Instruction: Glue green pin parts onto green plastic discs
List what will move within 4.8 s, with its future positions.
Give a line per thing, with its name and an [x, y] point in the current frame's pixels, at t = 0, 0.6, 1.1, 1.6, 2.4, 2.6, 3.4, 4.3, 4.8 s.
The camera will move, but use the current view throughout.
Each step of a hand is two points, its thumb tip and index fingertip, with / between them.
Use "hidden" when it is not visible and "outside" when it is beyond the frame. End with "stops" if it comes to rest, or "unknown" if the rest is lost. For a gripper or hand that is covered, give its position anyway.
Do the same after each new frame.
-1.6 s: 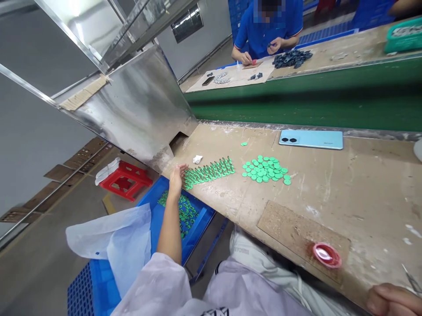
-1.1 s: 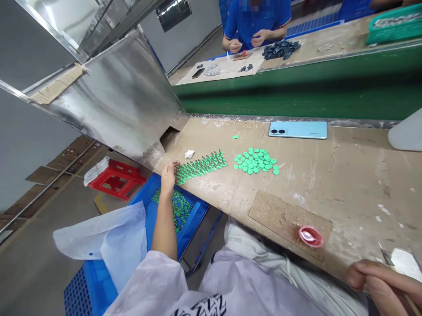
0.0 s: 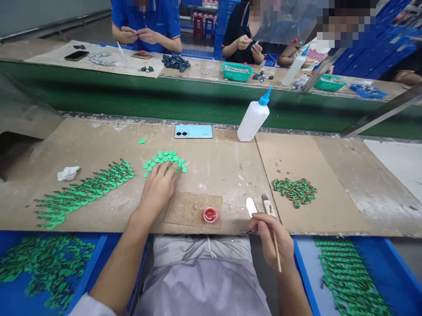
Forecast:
thin wooden-handled brush: [276, 249] [265, 238] [255, 241] [241, 263] [232, 271] [230, 268] [240, 244] [244, 244] [248, 248]
green plastic disc: hidden [184, 175] [184, 179] [196, 236] hidden hidden hidden hidden hidden
knife with cream wrapped handle: [269, 208] [269, 208] [269, 208] [269, 208] [272, 211] [279, 221] [262, 240] [257, 248] [268, 251]
left hand: [174, 177]/[182, 168] [182, 176]/[186, 174] [183, 179]/[182, 180] [201, 223]/[204, 232] [238, 234]/[247, 249] [240, 237]/[247, 252] [242, 244]/[247, 255] [245, 248]/[252, 252] [252, 250]/[257, 263]
right hand: [260, 224]/[251, 219] [251, 225]/[245, 223] [236, 232]/[237, 230] [229, 251]/[218, 239] [271, 214]/[271, 205] [274, 226]/[272, 220] [255, 241]/[251, 235] [254, 250]/[251, 245] [261, 250]/[258, 245]

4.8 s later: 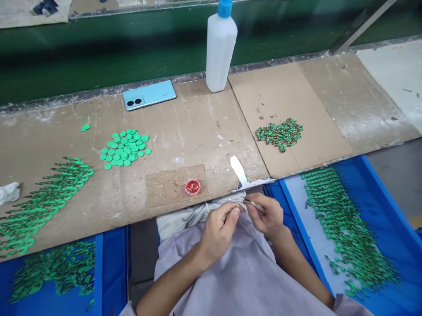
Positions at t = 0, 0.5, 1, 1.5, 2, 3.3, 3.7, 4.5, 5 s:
thin wooden-handled brush: [235, 206] [236, 206] [237, 205] [232, 204] [226, 203] [236, 208] [236, 210] hidden hidden
knife with cream wrapped handle: [254, 205] [252, 203] [250, 208] [255, 193] [240, 206] [252, 211] [257, 213] [262, 200] [250, 197]
left hand: [238, 208]/[246, 216] [240, 209]/[242, 224] [239, 206]/[238, 219] [243, 214]/[243, 228] [231, 202]/[233, 214] [240, 210]/[238, 225] [242, 211]/[243, 220] [244, 213]/[244, 229] [242, 218]/[236, 238]
right hand: [248, 204]/[245, 202] [248, 201]/[246, 199] [246, 209]/[244, 209] [251, 198]/[250, 198] [241, 213]/[234, 207] [244, 208]/[243, 212] [248, 211]/[247, 213] [255, 200]/[253, 201] [243, 198]/[242, 200]

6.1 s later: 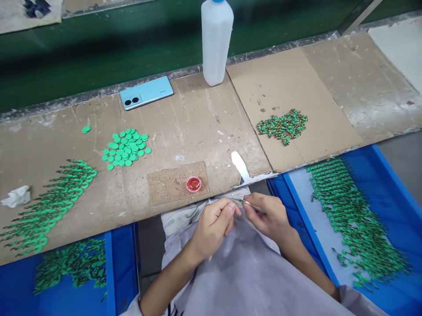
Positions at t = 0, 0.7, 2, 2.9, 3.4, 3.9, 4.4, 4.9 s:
thin wooden-handled brush: [221, 230] [232, 212] [237, 218] [234, 210] [234, 217] [232, 212] stops
green plastic disc: hidden [224, 216] [231, 223] [223, 217] [225, 224] [222, 219] stops
knife with cream wrapped handle: [251, 205] [254, 206] [278, 193] [254, 208] [259, 195] [257, 204] [250, 210] [257, 198]
left hand: [236, 205]/[241, 222] [243, 208]/[243, 209] [245, 210]/[244, 228] [241, 210]/[241, 222] [239, 212]/[243, 222] [237, 211]/[240, 218] stops
right hand: [244, 201]/[241, 203] [248, 206]/[246, 207] [264, 191]/[261, 191] [250, 206]/[247, 205] [251, 194]/[248, 195] [250, 202]/[246, 201] [246, 203]/[244, 204] [247, 198]/[244, 199]

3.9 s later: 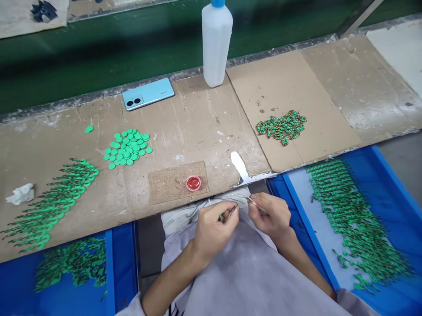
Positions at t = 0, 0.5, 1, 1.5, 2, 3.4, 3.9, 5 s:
thin wooden-handled brush: [230, 212] [231, 209] [230, 211] [229, 205] [228, 208] [226, 217] [228, 223] [193, 226]
knife with cream wrapped handle: [255, 204] [248, 210] [255, 198] [243, 206] [251, 197] [256, 202] [258, 200] [249, 176]
left hand: [235, 210]/[239, 217] [235, 208]/[235, 217] [235, 209]/[236, 217] [234, 208]/[236, 217] [233, 207]/[230, 215] [233, 210]/[237, 213] [236, 214]/[240, 220] [180, 212]/[194, 215]
right hand: [248, 201]/[245, 201] [245, 203]/[242, 204] [245, 198]/[243, 198] [242, 201]/[239, 200] [245, 199]/[241, 197] [245, 200]/[242, 198] [247, 199]/[244, 196] [203, 236]/[195, 243]

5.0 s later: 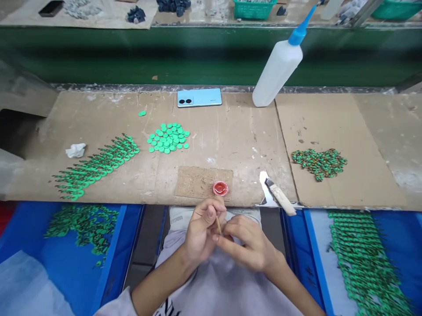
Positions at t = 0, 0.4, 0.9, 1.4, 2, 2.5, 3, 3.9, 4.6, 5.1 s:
thin wooden-handled brush: [219, 226] [215, 229] [252, 271] [244, 262] [272, 238] [250, 187] [240, 183] [234, 182] [257, 228] [251, 230]
green plastic disc: hidden hidden hidden [196, 219] [198, 221] [187, 210] [185, 202] [202, 207] [211, 211] [214, 212]
left hand: [216, 207]/[223, 216] [210, 205]/[216, 217] [206, 206]/[213, 221] [211, 221]/[210, 224] [215, 212]/[215, 214] [198, 220]/[195, 207] [193, 200]/[192, 197] [208, 211]/[205, 203] [216, 217]/[214, 209] [217, 218]/[218, 207]
right hand: [223, 239]/[214, 243] [217, 238]/[212, 239] [243, 270]/[242, 284] [239, 263]/[232, 273] [248, 230]/[229, 221] [234, 186]/[230, 192] [224, 181]/[222, 191] [221, 180]/[222, 194] [235, 224]/[223, 224] [230, 224]/[220, 227]

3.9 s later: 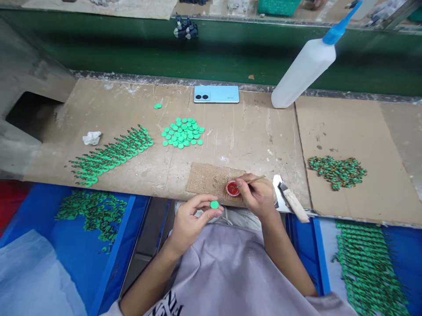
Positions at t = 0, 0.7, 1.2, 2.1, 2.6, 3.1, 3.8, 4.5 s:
thin wooden-handled brush: [251, 182] [278, 231] [271, 233] [264, 228] [261, 185] [257, 184] [270, 194] [271, 231]
green plastic disc: [214, 205] [224, 209] [226, 211] [226, 213] [223, 209] [221, 205] [221, 206] [226, 212]
left hand: [221, 209]/[217, 201] [229, 215]/[227, 207] [229, 216]/[231, 206] [228, 215]/[231, 210] [225, 212]/[227, 206] [222, 209]/[224, 202] [224, 209]/[224, 202] [230, 214]/[230, 209]
right hand: [238, 179]/[236, 193] [255, 225]/[241, 224] [248, 225]/[237, 226] [242, 224]/[232, 224] [243, 182]/[240, 191] [241, 181]/[238, 192] [252, 191]/[244, 195] [247, 223]/[236, 225]

